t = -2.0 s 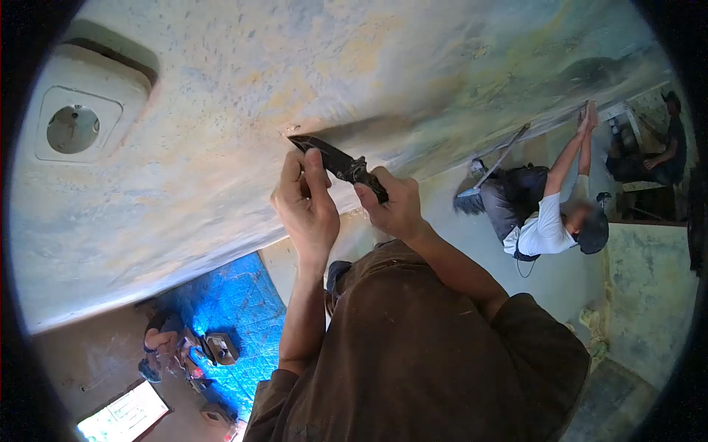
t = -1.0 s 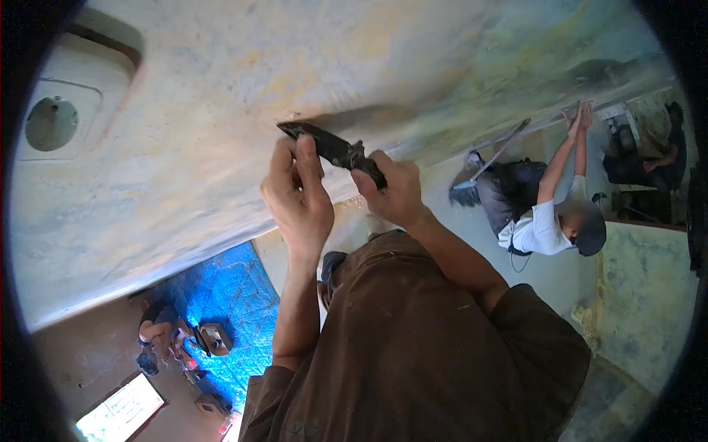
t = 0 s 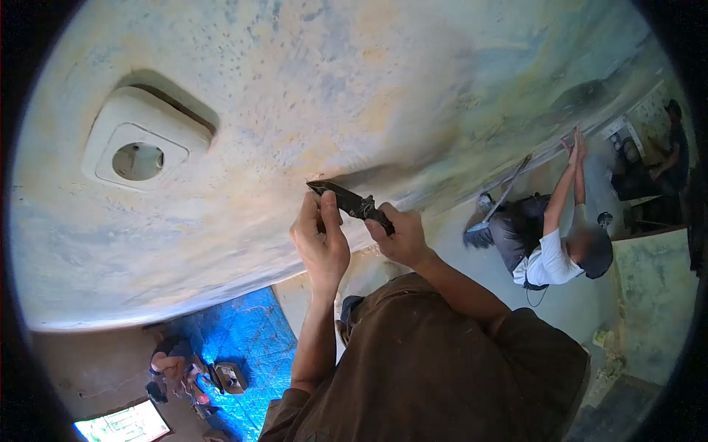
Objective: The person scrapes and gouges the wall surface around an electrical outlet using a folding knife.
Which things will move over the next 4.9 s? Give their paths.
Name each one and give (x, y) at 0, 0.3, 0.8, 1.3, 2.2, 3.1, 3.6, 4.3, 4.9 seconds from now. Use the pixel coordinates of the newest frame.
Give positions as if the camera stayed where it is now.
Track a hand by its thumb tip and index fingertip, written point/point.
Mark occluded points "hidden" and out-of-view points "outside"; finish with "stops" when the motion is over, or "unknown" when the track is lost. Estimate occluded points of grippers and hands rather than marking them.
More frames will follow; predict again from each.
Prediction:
black folding knife: (353, 204) (352, 209) (350, 217) (351, 218) (348, 211) (351, 211) (346, 220) stops
left hand: (327, 193)/(331, 215) (323, 199)/(329, 220) (323, 205)/(327, 227) (325, 203)/(330, 227) (323, 198)/(327, 220) (326, 194)/(328, 218) (321, 206)/(324, 226) (331, 217)/(337, 234) (328, 218)/(340, 232)
right hand: (363, 224)/(378, 222) (363, 229)/(377, 226) (360, 235)/(375, 232) (360, 236)/(374, 236) (357, 231)/(371, 230) (359, 231)/(372, 230) (355, 238)/(367, 239) (367, 232)/(388, 228) (370, 234)/(393, 228)

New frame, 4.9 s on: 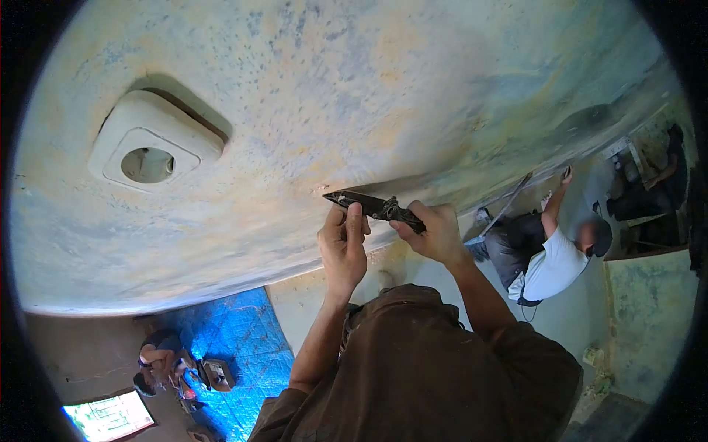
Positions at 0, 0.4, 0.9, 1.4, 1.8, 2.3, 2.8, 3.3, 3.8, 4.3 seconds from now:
left hand: (355, 202)/(364, 218) (354, 206)/(364, 220) (355, 205)/(362, 218) (351, 201)/(357, 220) (352, 204)/(360, 220) (351, 202)/(359, 219) (349, 195)/(356, 215) (349, 198)/(354, 218) (347, 196)/(351, 217) (346, 197)/(348, 219)
right hand: (391, 224)/(412, 221) (389, 229)/(409, 225) (383, 227)/(399, 223) (379, 222)/(393, 217) (381, 224)/(396, 219) (381, 223)/(394, 215) (377, 221)/(390, 216) (375, 228)/(384, 224) (376, 225)/(387, 220) (367, 228)/(373, 225)

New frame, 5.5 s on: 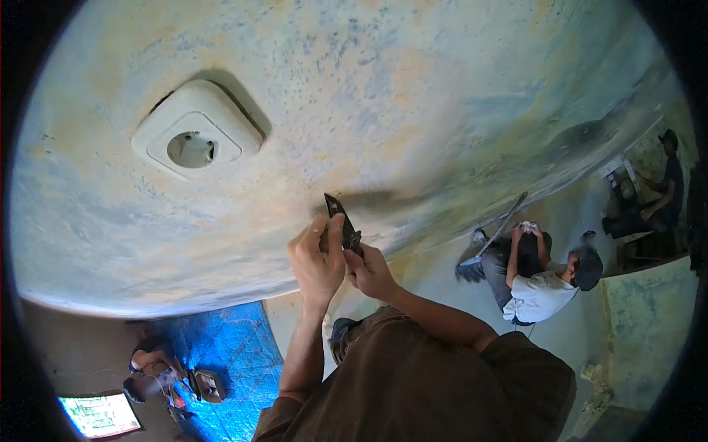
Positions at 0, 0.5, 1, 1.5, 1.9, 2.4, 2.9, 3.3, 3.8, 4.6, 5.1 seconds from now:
black folding knife: (345, 227) (343, 230) (350, 230) (353, 229) (357, 230) (357, 234) (355, 237) (354, 240) (353, 233) (344, 243) (344, 245)
left hand: (336, 219)/(331, 235) (335, 221)/(329, 236) (343, 222)/(335, 238) (347, 223)/(339, 241) (351, 225)/(344, 241) (351, 226)/(343, 243) (350, 231)/(341, 249) (350, 233)/(341, 250) (350, 224)/(340, 241) (340, 233)/(328, 251) (342, 236)/(330, 256)
right hand: (343, 250)/(344, 265) (337, 251)/(335, 265) (344, 254)/(342, 269) (348, 255)/(343, 269) (352, 256)/(345, 270) (350, 259)/(348, 273) (348, 264)/(340, 276) (345, 269)/(338, 276) (341, 269)/(334, 274) (333, 277)/(323, 283) (333, 278)/(325, 287)

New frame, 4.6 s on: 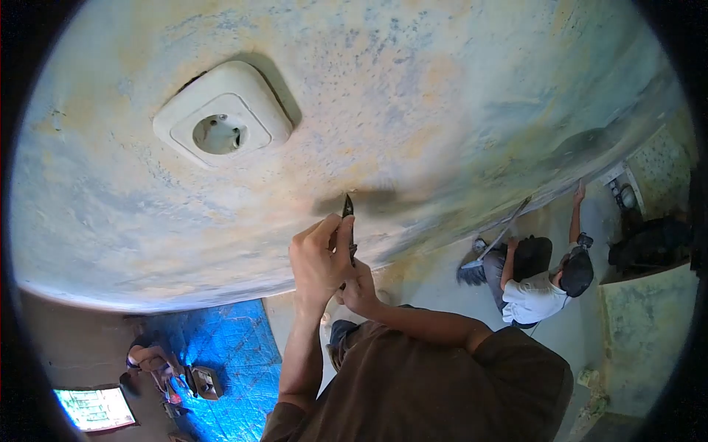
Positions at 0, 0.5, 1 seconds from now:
right hand: (339, 264)/(328, 272) (339, 264)/(330, 275) (343, 266)/(341, 277)

